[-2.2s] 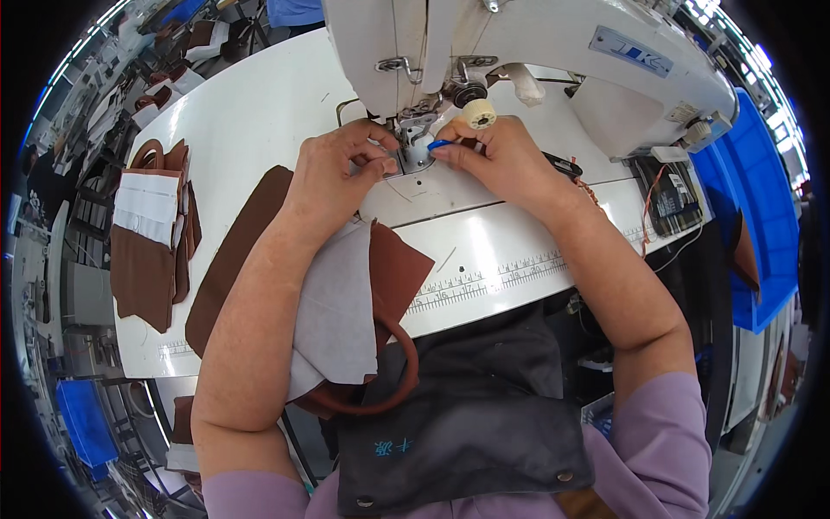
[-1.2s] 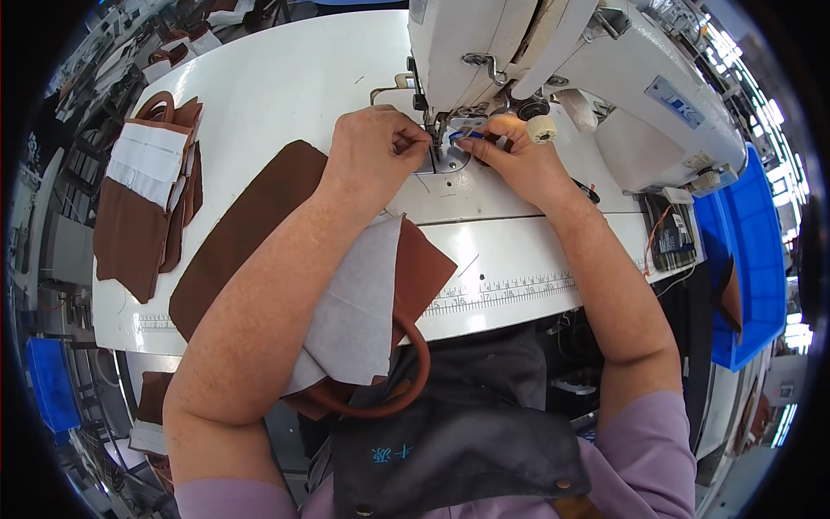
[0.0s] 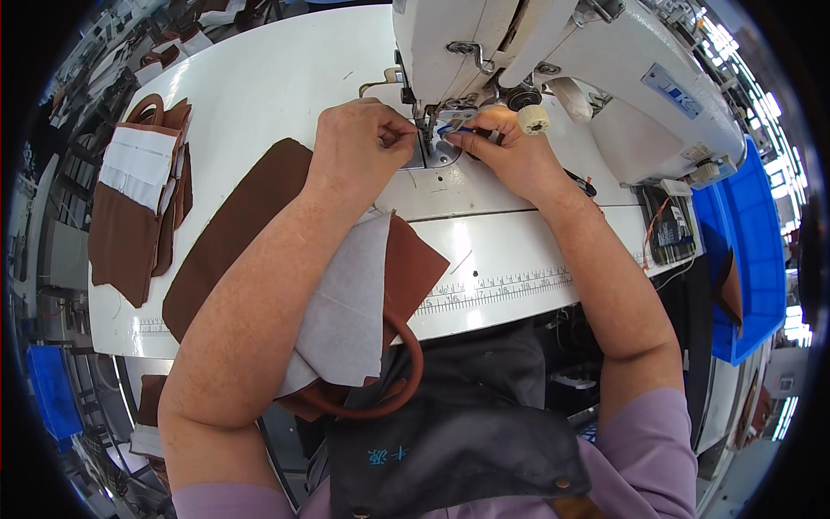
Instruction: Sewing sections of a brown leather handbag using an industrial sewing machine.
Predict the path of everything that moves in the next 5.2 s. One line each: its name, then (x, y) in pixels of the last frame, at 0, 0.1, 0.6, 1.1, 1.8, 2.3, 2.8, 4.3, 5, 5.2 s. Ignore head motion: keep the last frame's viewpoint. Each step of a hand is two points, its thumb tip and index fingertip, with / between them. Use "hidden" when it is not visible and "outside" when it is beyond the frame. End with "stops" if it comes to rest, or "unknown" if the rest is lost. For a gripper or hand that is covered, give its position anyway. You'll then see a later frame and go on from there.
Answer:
small blue-tipped threading tool: (453, 130) (450, 130) (445, 132) (444, 132) (465, 125) (541, 118) (647, 205) hidden hidden hidden
thin brown sewing thread: (415, 156) (414, 156) (413, 159) (407, 172) (422, 135) (437, 154) hidden (416, 137) stops
left hand: (405, 139)/(407, 130) (404, 140)/(406, 130) (404, 140)/(407, 129) (404, 149)/(406, 139) (408, 138)/(414, 128) (424, 160)/(430, 151) (403, 151)/(409, 149) (401, 145)/(397, 134) (399, 139)/(399, 129) (398, 138)/(400, 129)
right hand: (454, 142)/(456, 135) (453, 142)/(455, 135) (446, 143)/(451, 138) (445, 143)/(450, 137) (459, 133)/(463, 130) (539, 124)/(546, 123) (646, 210)/(649, 203) (439, 145)/(450, 144) (442, 143)/(454, 142) (433, 148)/(446, 143)

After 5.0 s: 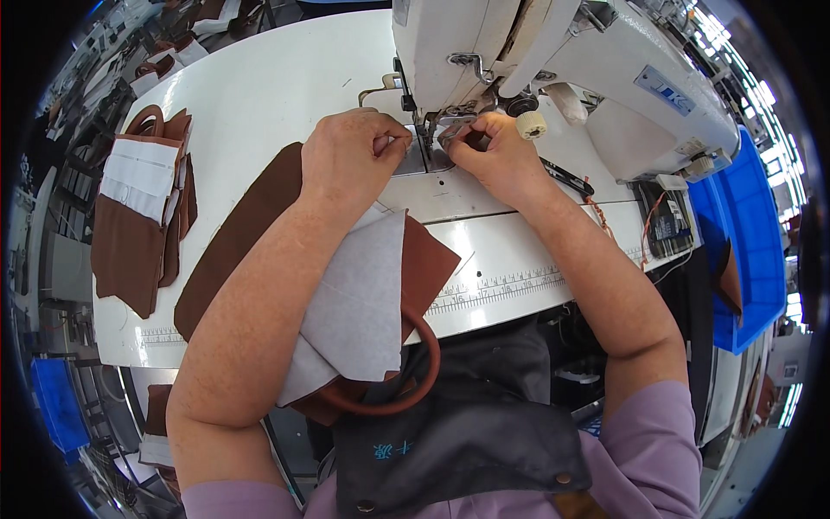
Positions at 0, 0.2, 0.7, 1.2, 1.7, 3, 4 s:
thin brown sewing thread: (416, 138) (417, 140) (420, 137) (417, 134) (417, 133) (415, 127) (437, 139)
left hand: (398, 145)/(398, 135) (397, 144)/(399, 135) (400, 148)/(402, 141) (385, 138)/(383, 127) (382, 140)/(382, 128) (385, 114)/(381, 115) (412, 152)/(392, 144)

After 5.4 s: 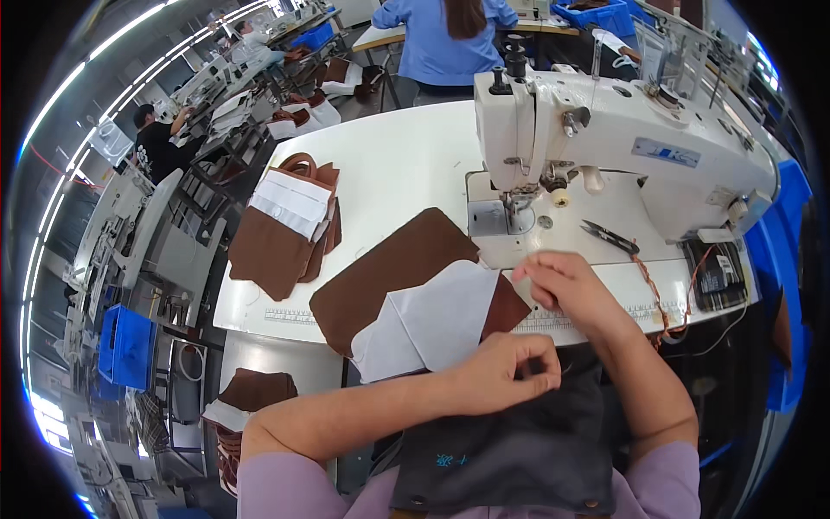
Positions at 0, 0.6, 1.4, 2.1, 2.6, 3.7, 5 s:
black thread snips with orange cord: (612, 237) (612, 237) (612, 237) (581, 289) (602, 290) (626, 275) (626, 275)
thin brown sewing thread: (532, 305) (556, 313) (542, 293) (545, 289) (525, 259) (505, 272) (503, 247)
left hand: (553, 387)/(549, 385) (543, 320)/(554, 306) (523, 277)/(515, 276) (534, 282)/(527, 278) (520, 255)/(511, 256) (492, 275)/(498, 267) (497, 247)/(496, 245)
right hand: (530, 269)/(516, 282) (594, 372)/(581, 377) (622, 258)/(629, 240) (564, 294)/(571, 276) (584, 298)/(595, 287) (701, 240)/(708, 239) (744, 256)/(743, 255)

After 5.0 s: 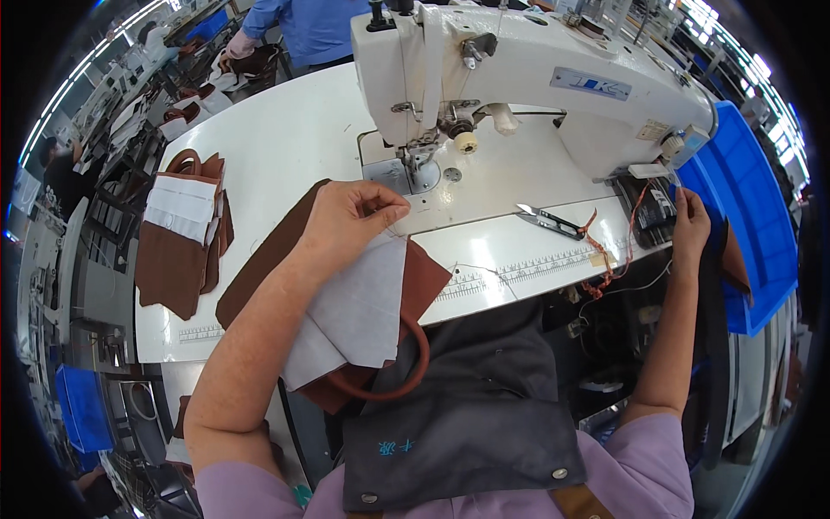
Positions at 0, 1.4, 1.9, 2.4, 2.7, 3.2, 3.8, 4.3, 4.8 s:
thin brown sewing thread: (407, 211) (407, 179) (400, 182) (407, 174) stops
left hand: (400, 213)/(399, 210) (392, 193)/(397, 178) (394, 189)/(392, 178) (395, 182)/(397, 175) (395, 176)/(395, 171) stops
right hand: (679, 190)/(677, 188) (429, 166)/(437, 161) (434, 165)/(438, 162) (433, 168)/(440, 164) (435, 169)/(442, 166) (438, 170)/(445, 167) stops

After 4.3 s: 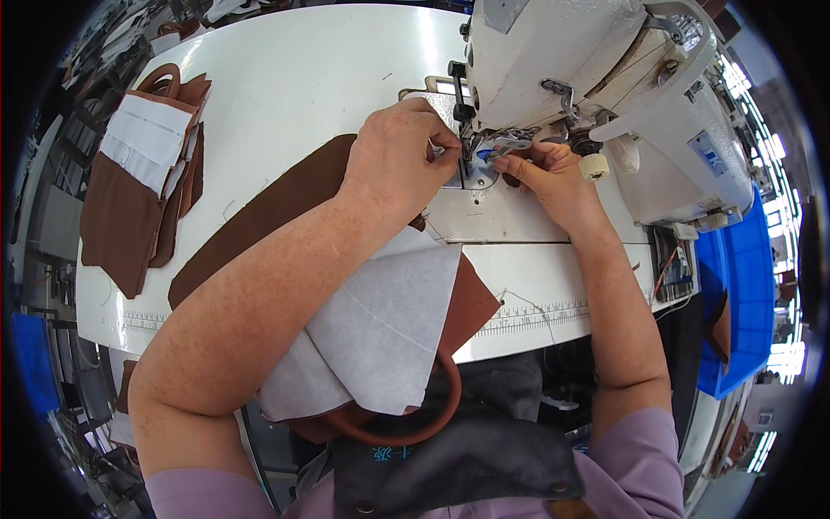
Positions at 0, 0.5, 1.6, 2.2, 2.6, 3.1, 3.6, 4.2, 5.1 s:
small blue-tipped threading tool: (489, 154) (486, 155) (488, 156) (599, 203) (651, 233) hidden hidden hidden hidden
brown leather handbag section with white lining and handle: (353, 296) (353, 296) (353, 296) (353, 296) (353, 296) (353, 296) (365, 307) (367, 325) (389, 391)
thin brown sewing thread: (462, 151) (465, 153) (469, 150) (519, 165) (556, 196) stops
left hand: (442, 155)/(446, 145) (445, 155)/(449, 144) (444, 156)/(453, 144) (433, 159)/(442, 151) (425, 169)/(436, 160) (410, 211)/(393, 190) (449, 302)/(442, 217) (417, 243)/(442, 193) (443, 340)/(445, 321)
right hand: (499, 159)/(504, 159) (495, 160)/(503, 161) (497, 162)/(503, 159) (586, 155)/(591, 150) (656, 242)/(660, 233) (670, 235)/(670, 233) (682, 246)/(683, 237) (466, 268)/(471, 257) (456, 352)/(464, 331)

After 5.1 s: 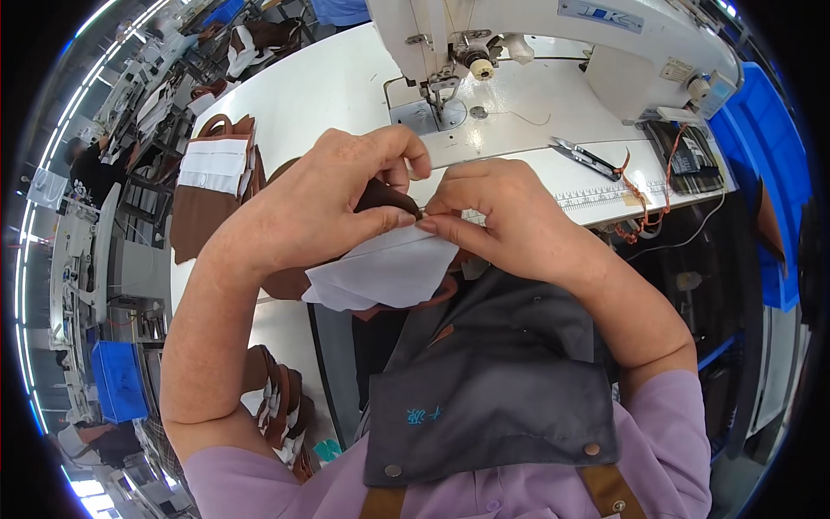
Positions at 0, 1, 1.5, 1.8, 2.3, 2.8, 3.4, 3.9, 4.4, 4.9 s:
brown leather handbag section with white lining and handle: (370, 249) (408, 288) (406, 289) (406, 289) (405, 287) (403, 271) (447, 227) (449, 206) (456, 199) (457, 199)
left hand: (408, 216)/(402, 200) (392, 281)/(392, 264) (388, 287)/(389, 268) (390, 292)/(389, 271) (387, 288)/(383, 268) (387, 255)/(383, 243) (444, 147)/(435, 144) (434, 157)/(444, 140) (434, 156)/(448, 132) (434, 158)/(449, 133)
right hand: (429, 231)/(439, 219) (442, 274)/(449, 258) (434, 278)/(448, 261) (432, 278)/(448, 258) (433, 269)/(447, 249) (438, 247)/(443, 235) (469, 139)/(473, 137) (472, 132)/(479, 125) (478, 126)/(486, 120) (478, 125)/(485, 119)

